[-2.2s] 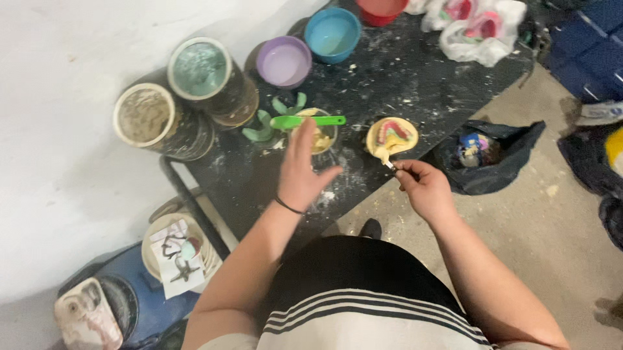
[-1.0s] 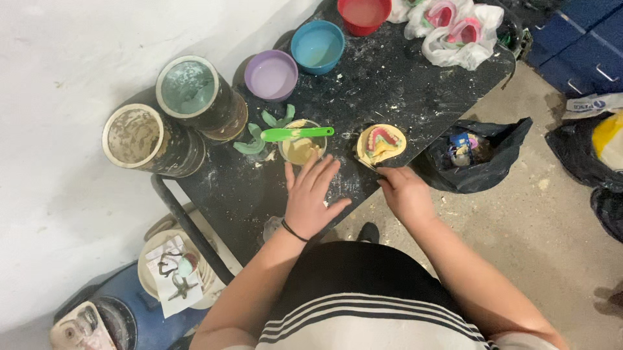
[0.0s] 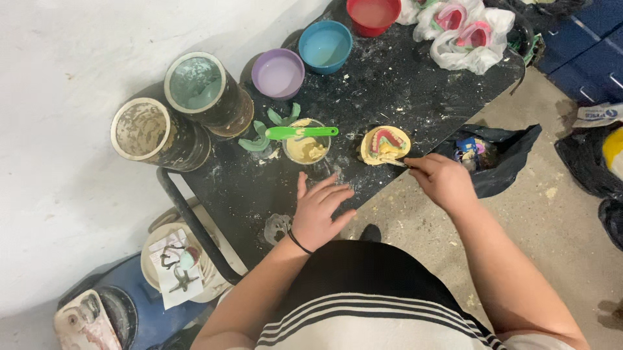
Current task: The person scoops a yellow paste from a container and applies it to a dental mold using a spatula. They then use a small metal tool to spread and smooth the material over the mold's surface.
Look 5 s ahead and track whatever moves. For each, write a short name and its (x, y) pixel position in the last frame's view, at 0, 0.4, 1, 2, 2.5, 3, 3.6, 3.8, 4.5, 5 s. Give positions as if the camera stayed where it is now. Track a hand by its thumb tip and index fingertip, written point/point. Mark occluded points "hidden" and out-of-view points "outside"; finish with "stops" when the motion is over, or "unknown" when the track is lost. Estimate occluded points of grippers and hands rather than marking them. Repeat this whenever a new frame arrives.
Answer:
small metal spatula: (401, 164) (404, 162) (403, 161) (409, 156) (413, 157) (426, 155) (433, 134) (435, 109) (441, 97) (441, 115)
left hand: (357, 211)/(352, 193) (357, 213)/(355, 199) (361, 217)/(358, 204) (359, 216)/(357, 205) (360, 217)/(358, 206) (363, 222)/(361, 210) (363, 204)/(362, 190) (390, 184)/(352, 147) (396, 168)/(362, 114) (371, 168)/(367, 120)
right hand: (410, 173)/(407, 164) (413, 171)/(411, 163) (409, 171)/(406, 162) (420, 165)/(417, 157) (424, 165)/(420, 158) (437, 162)/(434, 155) (431, 148)/(433, 151) (422, 119)/(416, 124) (428, 107)/(420, 112) (430, 126)/(427, 131)

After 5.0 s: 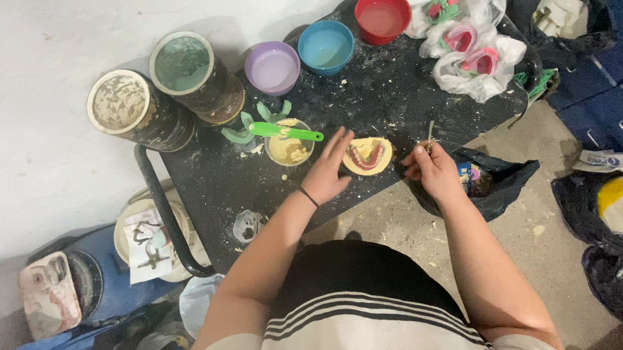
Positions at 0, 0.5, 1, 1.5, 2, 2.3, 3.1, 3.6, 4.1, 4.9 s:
small metal spatula: (429, 138) (388, 147) (383, 152) (383, 150) (409, 146) (396, 174) (409, 147) (396, 174) (411, 140) (388, 143)
left hand: (348, 181)/(351, 131) (358, 183)/(363, 160) (360, 183)/(361, 162) (361, 184)/(362, 161) (361, 191)/(354, 152) (365, 195)/(367, 166) (364, 191)/(368, 165) (363, 190)/(368, 166) (359, 204)/(336, 160) (343, 208)/(342, 185)
right hand: (417, 148)/(413, 151) (372, 159)/(381, 144) (373, 160)/(382, 143) (374, 160)/(381, 145) (415, 158)/(418, 152) (406, 180)/(404, 174) (421, 158)/(418, 149) (409, 184)/(403, 175) (410, 151)/(407, 147) (399, 155)/(396, 146)

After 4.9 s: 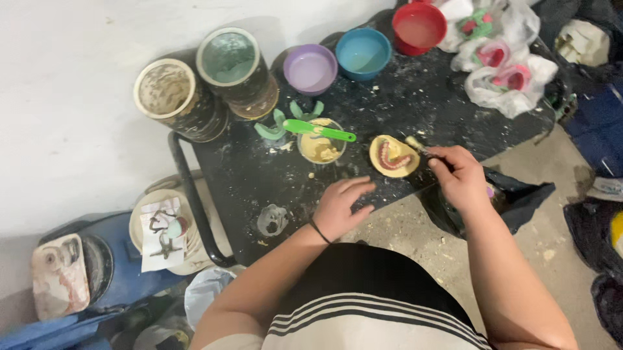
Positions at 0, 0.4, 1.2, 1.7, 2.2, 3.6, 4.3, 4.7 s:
small metal spatula: (422, 149) (422, 153) (422, 161) (421, 171) (428, 170) (420, 172) (430, 168) (421, 172)
left hand: (373, 208)/(375, 185) (324, 177)/(329, 119) (342, 188)/(335, 141) (371, 216)/(372, 203) (371, 215)/(370, 207) stops
right hand: (431, 161)/(429, 152) (349, 138)/(345, 144) (435, 166)/(431, 159) (428, 174)/(428, 170) (441, 172)/(441, 168) (430, 176)/(429, 171) (442, 171)/(442, 169) (431, 176)/(431, 172)

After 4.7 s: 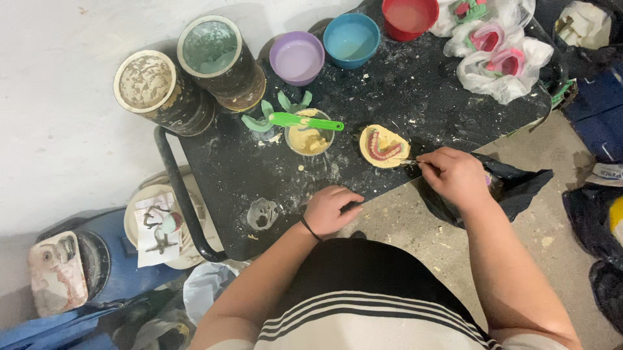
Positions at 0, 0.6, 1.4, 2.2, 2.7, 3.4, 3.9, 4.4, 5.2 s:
small metal spatula: (411, 161) (421, 157) (419, 168) (391, 176) (326, 142) (437, 149) (426, 124) (346, 138) (357, 142)
left hand: (362, 208)/(360, 200) (362, 208)/(360, 199) (361, 208)/(360, 200) (361, 211)/(360, 201) (332, 161)/(326, 100) (383, 191)/(376, 138) (383, 202)/(360, 135) (329, 168)/(324, 152) (324, 176)/(309, 115)
right hand: (421, 165)/(421, 161) (433, 160)/(433, 157) (428, 178)/(427, 170) (401, 189)/(400, 180) (338, 150)/(333, 145) (438, 163)/(428, 167) (425, 136)/(416, 141) (364, 144)/(360, 134) (374, 144)/(378, 142)

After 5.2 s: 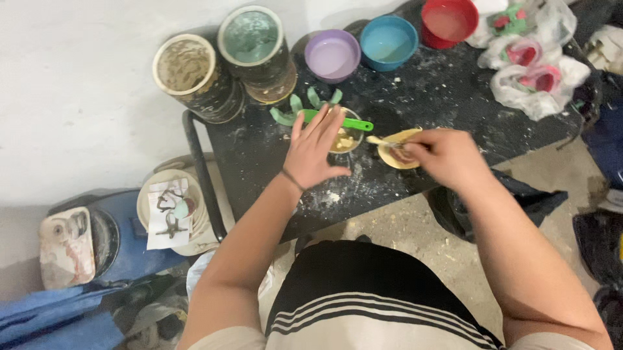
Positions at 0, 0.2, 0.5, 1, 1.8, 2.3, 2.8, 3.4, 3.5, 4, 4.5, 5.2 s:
yellow plaster dental mold with pink denture: (399, 150) (399, 150) (399, 150) (399, 150) (399, 150) (399, 150) (405, 149) (411, 148) stops
small metal spatula: (388, 144) (435, 165) (422, 169) (435, 173) (435, 166) (443, 144) (441, 161) (440, 170) (440, 172) (420, 178) (412, 172) (415, 176)
left hand: (350, 175)/(344, 113) (369, 205)/(362, 169) (377, 217)/(377, 192) (376, 215)/(376, 200) (376, 214)/(375, 202) (376, 214)/(375, 202) (397, 181)/(399, 132) (410, 175)/(408, 126) (414, 175)/(410, 128) (377, 190)/(372, 145) (365, 216)/(368, 197) (363, 214)/(365, 203)
right hand: (407, 147)/(410, 146) (447, 172)/(446, 167) (434, 174)/(433, 169) (446, 178)/(446, 174) (447, 168)/(446, 165) (454, 151)/(455, 147) (451, 171)/(451, 164) (451, 178)/(451, 171) (448, 181)/(449, 174) (428, 186)/(426, 181) (424, 182)/(419, 175) (424, 181)/(422, 177)

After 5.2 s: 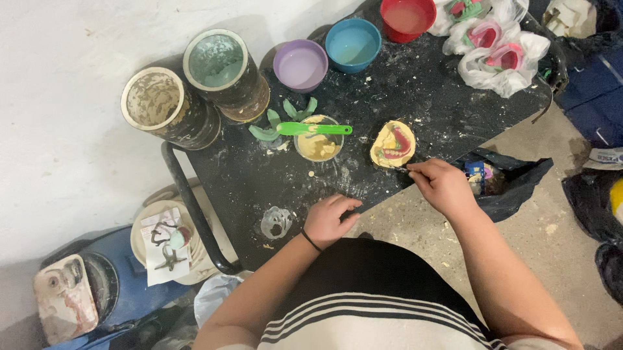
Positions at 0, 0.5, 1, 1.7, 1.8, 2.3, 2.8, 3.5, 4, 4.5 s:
small metal spatula: (402, 170) (408, 170) (408, 166) (415, 165) (414, 166) (419, 164) (433, 150) (435, 141) (419, 120) (399, 125)
left hand: (358, 216)/(358, 205) (358, 214)/(358, 205) (358, 215)/(357, 206) (358, 214)/(358, 206) (358, 214)/(358, 205) (358, 214)/(358, 205) (358, 214)/(358, 206) (392, 186)/(373, 129) (388, 205)/(376, 159) (378, 174)/(380, 124)
right hand: (412, 174)/(409, 170) (421, 175)/(418, 170) (419, 171)/(417, 165) (426, 171)/(424, 166) (425, 172)/(423, 168) (432, 170)/(431, 165) (443, 159)/(442, 150) (439, 152)/(427, 158) (429, 129)/(425, 123) (412, 121)/(407, 119)

